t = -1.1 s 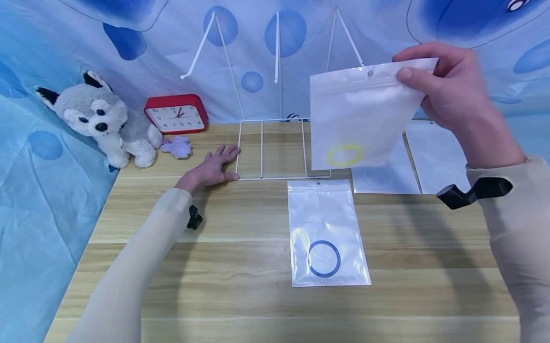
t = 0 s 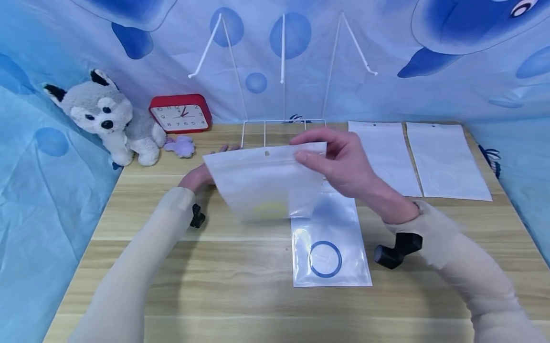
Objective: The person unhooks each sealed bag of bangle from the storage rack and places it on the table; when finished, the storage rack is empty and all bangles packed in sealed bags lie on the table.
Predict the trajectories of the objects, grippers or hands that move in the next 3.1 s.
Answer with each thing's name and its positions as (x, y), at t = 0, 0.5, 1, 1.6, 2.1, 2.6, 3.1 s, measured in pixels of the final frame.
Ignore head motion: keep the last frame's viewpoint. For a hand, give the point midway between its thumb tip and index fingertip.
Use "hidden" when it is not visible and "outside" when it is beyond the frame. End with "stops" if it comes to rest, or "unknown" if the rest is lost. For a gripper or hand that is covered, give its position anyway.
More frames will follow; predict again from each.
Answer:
sealed bag with yellow bangle: (265, 183) (237, 214) (244, 220) (250, 230) (252, 230) (252, 233) hidden
right hand: (290, 151) (256, 187) (259, 170) (262, 179) (260, 181) (258, 185) unknown

